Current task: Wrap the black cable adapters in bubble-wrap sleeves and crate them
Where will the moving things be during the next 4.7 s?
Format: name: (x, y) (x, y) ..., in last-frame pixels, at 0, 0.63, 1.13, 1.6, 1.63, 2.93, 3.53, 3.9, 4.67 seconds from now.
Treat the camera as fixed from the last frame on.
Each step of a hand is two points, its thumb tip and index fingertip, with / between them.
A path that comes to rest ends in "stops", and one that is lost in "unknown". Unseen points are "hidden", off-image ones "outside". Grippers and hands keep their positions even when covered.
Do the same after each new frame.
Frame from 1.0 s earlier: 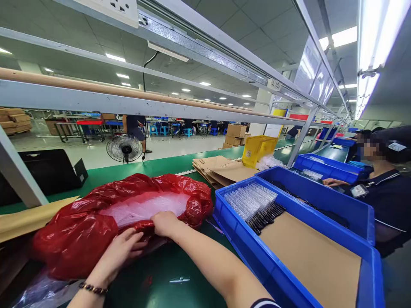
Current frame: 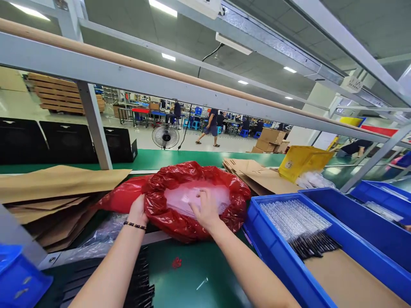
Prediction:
red plastic bag of sleeves: (189, 201) (194, 202) (194, 203) (192, 200) (191, 199) (195, 207) (196, 205) (201, 206) (201, 205)
right hand: (190, 206)/(191, 195) (174, 180)/(169, 177) (173, 180)/(169, 182) (159, 208)/(163, 189) (159, 207)/(164, 188) (194, 196)/(192, 190) (188, 209)/(194, 193) (191, 199)/(195, 186) (194, 198)/(199, 187)

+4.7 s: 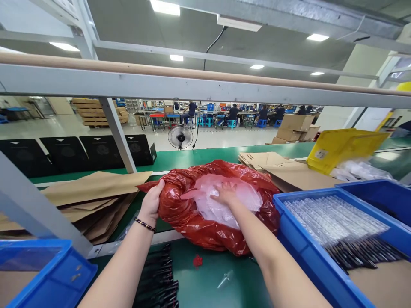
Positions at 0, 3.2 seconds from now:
left hand: (164, 179)/(172, 183) (175, 171)/(177, 172)
right hand: (210, 196)/(215, 185) (196, 191)/(196, 176)

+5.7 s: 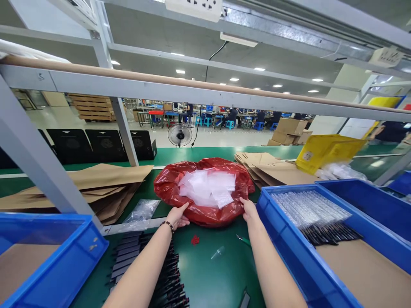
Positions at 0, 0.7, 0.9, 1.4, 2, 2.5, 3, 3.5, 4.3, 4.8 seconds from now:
black cable adapter: (245, 299) (245, 299) (245, 299) (245, 299) (240, 307) (220, 274) (217, 265) (216, 264) (214, 268) (223, 275)
bubble-wrap sleeve: hidden hidden hidden hidden hidden (224, 192) (225, 192) (224, 214) (227, 250) (245, 222)
green utility knife: (244, 240) (244, 240) (244, 240) (244, 240) (244, 240) (245, 243) (257, 254) stops
left hand: (189, 202)/(188, 209) (185, 214)/(185, 204) (184, 219)/(185, 209) (165, 278)/(166, 277) outside (231, 303)/(224, 290) (222, 286)/(220, 283) (219, 285)/(218, 284) (220, 288)/(221, 283) (227, 297)/(225, 293)
right hand: (239, 196)/(236, 198) (222, 210)/(227, 195) (209, 206)/(207, 201) (225, 220)/(224, 217) (254, 270)/(237, 254) (247, 237)/(242, 232) (233, 205)/(232, 202) (225, 222)/(227, 227) (234, 246)/(229, 233) (242, 233)/(242, 241)

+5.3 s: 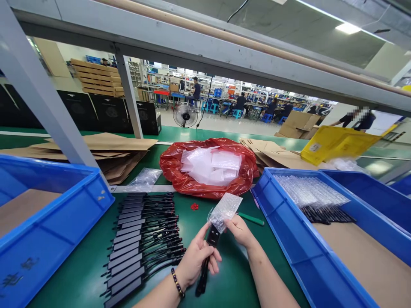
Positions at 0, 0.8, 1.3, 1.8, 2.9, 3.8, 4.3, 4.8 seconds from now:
black cable adapter: (213, 238) (213, 236) (215, 228) (217, 233) (201, 238) (273, 234) (255, 233) (255, 233)
bubble-wrap sleeve: (225, 211) (218, 211) (216, 214) (220, 221) (200, 232) (269, 226) (253, 227) (253, 227)
left hand: (217, 246)/(209, 223) (215, 239)/(209, 223) (213, 234)/(213, 234) (216, 238)/(214, 227) (214, 240)/(214, 232) (229, 265)/(225, 260) (231, 301)/(230, 295) unknown
right hand: (225, 217)/(220, 228) (224, 214)/(226, 223) (216, 223)/(217, 232) (218, 229)/(216, 239) (206, 231)/(210, 236) (280, 220)/(275, 221) (238, 212)/(238, 215) (161, 276)/(164, 274)

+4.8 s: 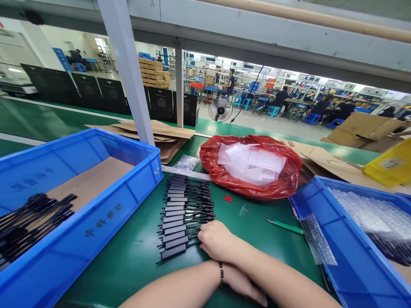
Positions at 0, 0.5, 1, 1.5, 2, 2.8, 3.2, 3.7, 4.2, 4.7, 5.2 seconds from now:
black cable adapter: (320, 247) (320, 247) (320, 247) (320, 247) (320, 247) (320, 247) (320, 247) (320, 247) (320, 247) (329, 253) (322, 232)
bubble-wrap sleeve: (317, 240) (317, 240) (317, 240) (317, 240) (317, 240) (317, 240) (317, 240) (317, 240) (317, 240) (318, 230) (319, 224)
black cable adapter: (175, 252) (233, 217) (241, 220) (241, 225) (243, 226) (244, 226) (245, 226) (244, 226) (233, 218) (252, 223) (253, 225)
green utility knife: (286, 227) (286, 227) (286, 227) (275, 222) (262, 218) hidden hidden hidden hidden (300, 236) (300, 236)
right hand: (202, 246)/(204, 246) (256, 227)/(262, 233) (252, 242)/(256, 243) (280, 226)/(277, 222) (258, 219)/(254, 223) (253, 217)/(252, 227) (250, 217)/(254, 229) (250, 216)/(254, 231) (243, 204)/(249, 207) (282, 227)/(280, 221) (327, 235)/(320, 231)

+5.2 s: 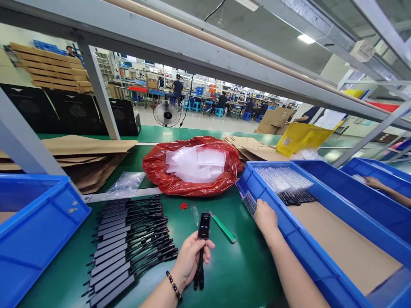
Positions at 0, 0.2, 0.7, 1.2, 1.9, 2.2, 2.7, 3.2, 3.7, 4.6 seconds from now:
black cable adapter: (204, 228) (203, 227) (201, 225) (194, 223) (204, 226) (209, 229) (208, 230) (205, 226) (208, 226) (196, 231)
bubble-wrap sleeve: hidden hidden (207, 172) (211, 190) (215, 223) (224, 202) (212, 207) (208, 215) (212, 217) (195, 226)
left hand: (208, 237)/(209, 233) (207, 237)/(209, 233) (204, 235)/(205, 232) (200, 233)/(204, 223) (207, 236)/(209, 234) (211, 243)/(213, 241) (210, 237)/(201, 218) (207, 230)/(206, 232) (207, 235)/(208, 224) (204, 231)/(204, 225)
right hand: (261, 208)/(258, 206) (262, 209)/(258, 209) (210, 172)/(212, 167) (219, 188)/(217, 184) (218, 208)/(214, 218) (226, 200)/(224, 202) (215, 210)/(215, 218) (211, 218)/(214, 229) (212, 223)/(216, 235) (199, 225)/(203, 232)

